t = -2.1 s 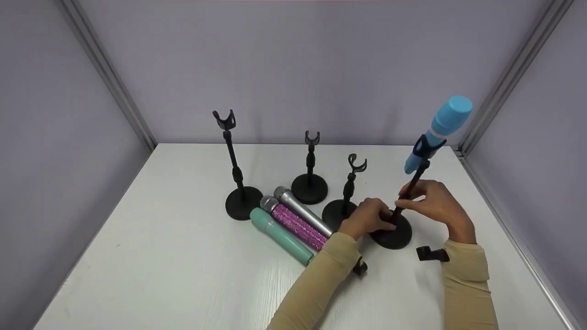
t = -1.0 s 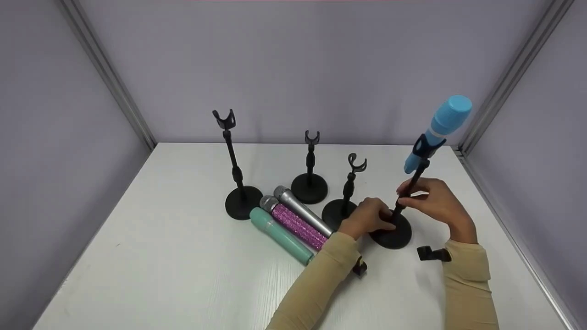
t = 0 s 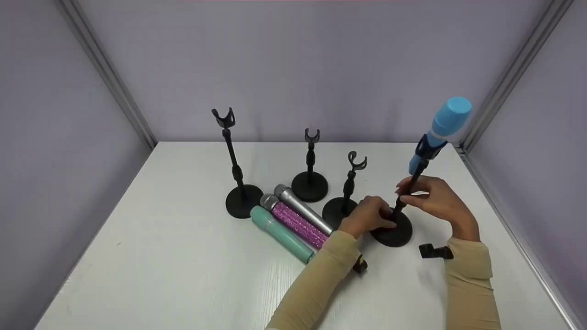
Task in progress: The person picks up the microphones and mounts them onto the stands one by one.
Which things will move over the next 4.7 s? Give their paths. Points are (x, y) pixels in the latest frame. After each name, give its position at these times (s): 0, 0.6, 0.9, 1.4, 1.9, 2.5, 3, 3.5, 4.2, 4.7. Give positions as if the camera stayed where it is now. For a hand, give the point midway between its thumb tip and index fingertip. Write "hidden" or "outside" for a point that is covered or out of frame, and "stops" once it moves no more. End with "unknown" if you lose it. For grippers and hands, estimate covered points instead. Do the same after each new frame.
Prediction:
blue microphone: (438, 135) (431, 153) (419, 161) stops

